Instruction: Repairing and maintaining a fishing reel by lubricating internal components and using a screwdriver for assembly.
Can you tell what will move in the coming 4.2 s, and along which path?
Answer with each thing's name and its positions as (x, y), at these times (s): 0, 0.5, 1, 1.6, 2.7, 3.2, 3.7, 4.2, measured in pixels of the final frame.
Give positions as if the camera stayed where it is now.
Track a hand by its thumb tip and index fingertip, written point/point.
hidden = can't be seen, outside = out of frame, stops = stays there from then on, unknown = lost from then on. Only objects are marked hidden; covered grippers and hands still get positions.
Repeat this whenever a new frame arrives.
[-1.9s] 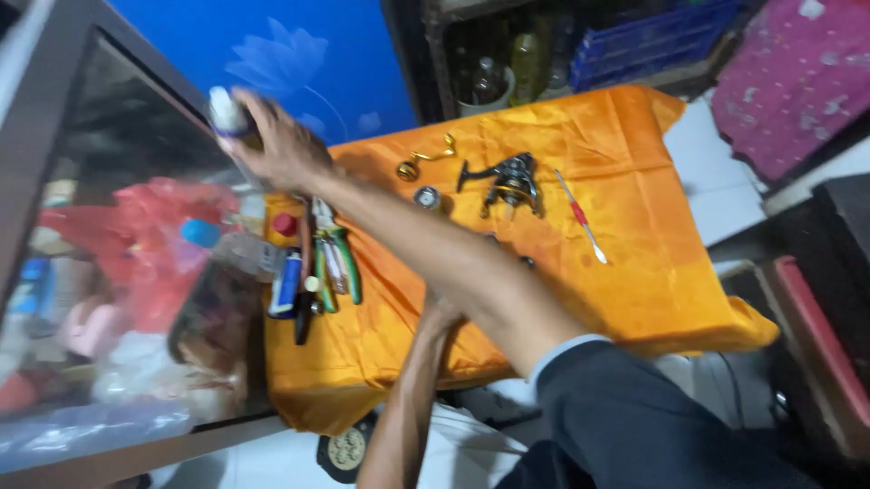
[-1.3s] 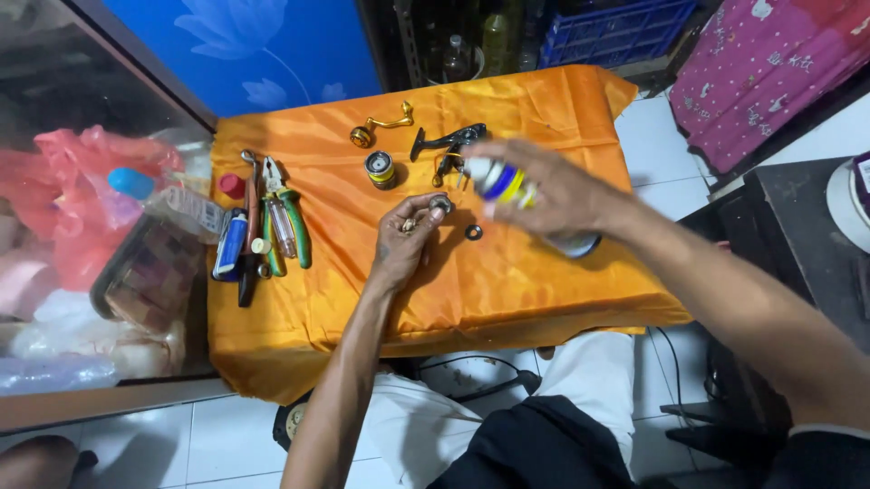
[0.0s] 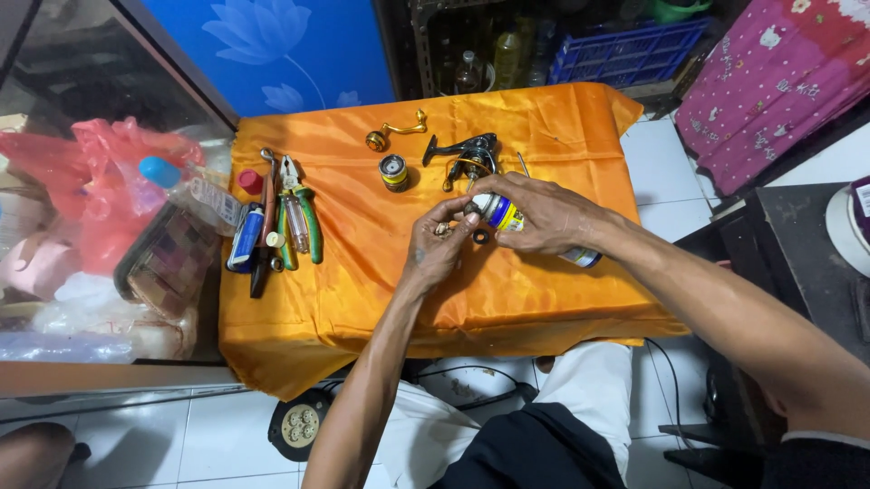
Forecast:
aerosol lubricant spray can: (531, 228) (534, 227) (472, 159) (232, 120) (215, 134) stops
small round metal reel bearing: (472, 212) (473, 209) (461, 214) (461, 213) (456, 217) (483, 246) (490, 263) (495, 257)
left hand: (476, 214)/(472, 196) (475, 213)/(473, 197) (461, 212)/(463, 209) (424, 207)/(422, 216) (459, 218)/(468, 211) (471, 251)/(484, 236) (473, 260)/(494, 256) (476, 251)/(497, 250)
right hand: (499, 237)/(464, 186) (503, 235)/(470, 183) (437, 159)/(412, 104) (201, 123)/(195, 67) (468, 243)/(458, 228) (498, 263)/(491, 258) (499, 277)/(497, 255) (507, 273)/(499, 250)

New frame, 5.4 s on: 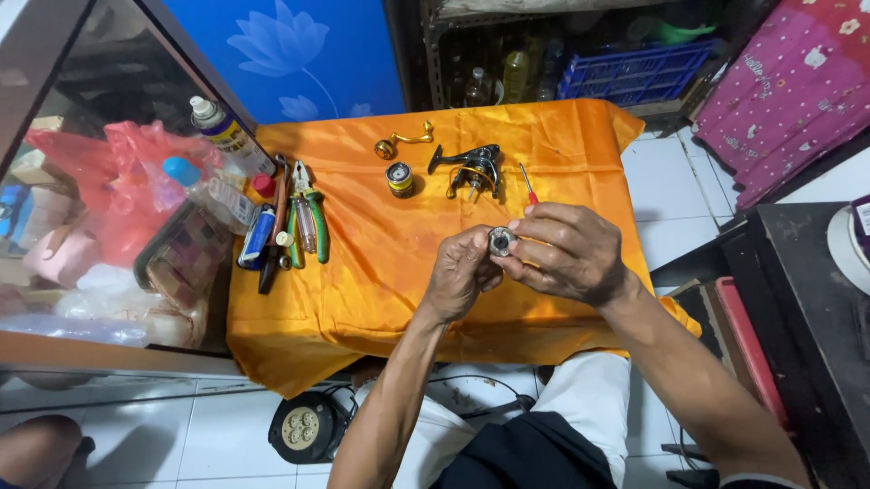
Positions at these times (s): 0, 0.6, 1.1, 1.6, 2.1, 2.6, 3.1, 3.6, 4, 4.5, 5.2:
small round metal reel bearing: (500, 242) (498, 242) (487, 249) (493, 281) (480, 213) (470, 202) (472, 204) (467, 203) (469, 210) stops
left hand: (480, 235)/(507, 244) (480, 234)/(504, 243) (483, 255)/(491, 249) (505, 284)/(506, 259) (485, 211)/(493, 197) (462, 203)/(476, 197) (462, 210)/(475, 205) (457, 201)/(474, 194) (459, 202)/(476, 199) (460, 201)/(479, 195) (484, 218)/(486, 186)
right hand: (505, 252)/(507, 249) (500, 259)/(495, 257) (494, 268)/(493, 260) (501, 295)/(499, 281) (487, 226)/(484, 207) (471, 215)/(470, 191) (475, 217)/(474, 210) (474, 216)/(471, 211) (473, 218)/(472, 200) (475, 220)/(477, 215) (473, 223)/(471, 208)

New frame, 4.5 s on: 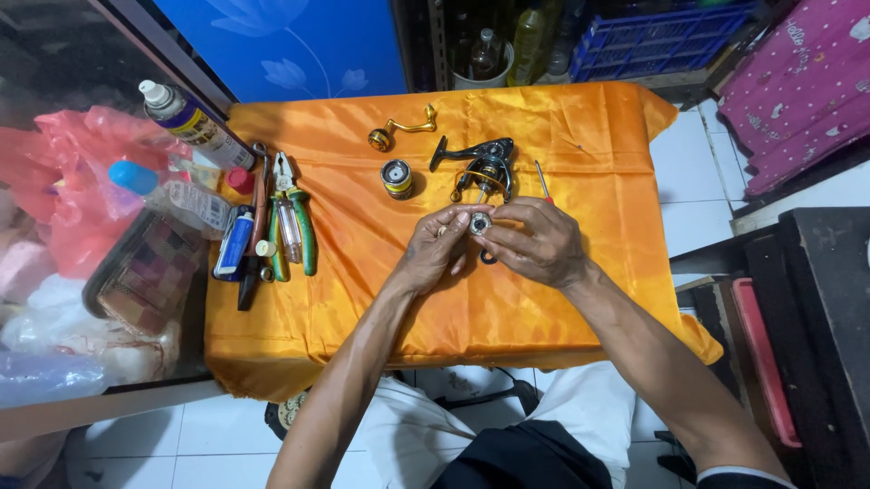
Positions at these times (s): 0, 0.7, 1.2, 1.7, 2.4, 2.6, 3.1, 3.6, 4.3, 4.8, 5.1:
small round metal reel bearing: (478, 223) (480, 228) (471, 220) (466, 209) (463, 202) (467, 211) (477, 209) (474, 210) (474, 212) stops
thin screwdriver with red grip: (546, 194) (546, 194) (546, 194) (565, 216) (536, 186) (570, 192) (555, 213) (553, 255) (537, 266) (522, 263) (519, 257)
left hand: (467, 212)/(489, 205) (495, 239)/(499, 200) (475, 225)/(479, 194) (469, 216)/(473, 198) (464, 209)/(468, 191) (470, 216)/(474, 198) (475, 217)/(481, 201) (475, 215)/(479, 201) (467, 219)/(478, 199) stops
right hand: (484, 238)/(486, 233) (481, 238)/(479, 221) (492, 243)/(495, 206) (548, 208)/(557, 193) (535, 181)/(536, 143) (536, 190)/(530, 180) (558, 188)/(540, 199) (509, 219)/(513, 209) (504, 227)/(494, 222) (498, 236)/(504, 232) (501, 231)/(507, 227)

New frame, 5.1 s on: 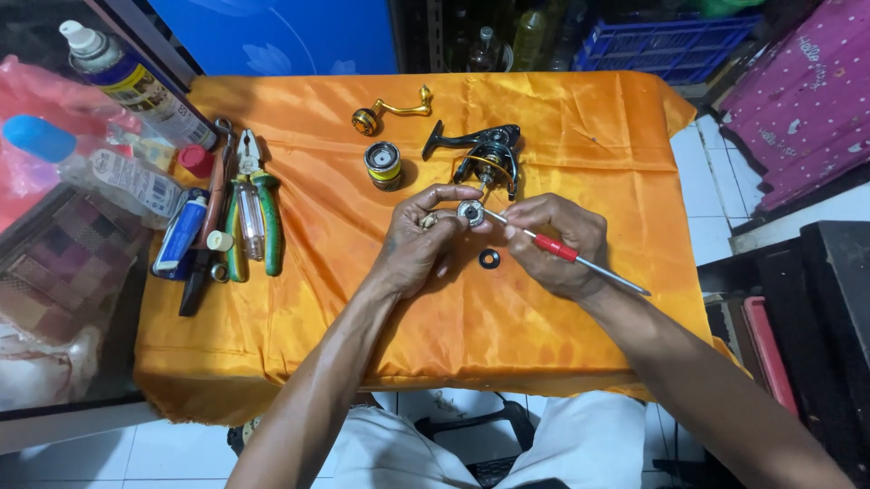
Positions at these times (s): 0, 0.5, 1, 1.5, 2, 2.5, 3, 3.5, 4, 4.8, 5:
right hand: (506, 229)/(514, 224) (498, 241)/(505, 236) (498, 244)/(504, 239) (503, 234)/(511, 232) (496, 240)/(506, 236) (495, 238)/(505, 237) (503, 233)/(513, 229) (497, 237)/(508, 237) (504, 227)/(515, 226) stops

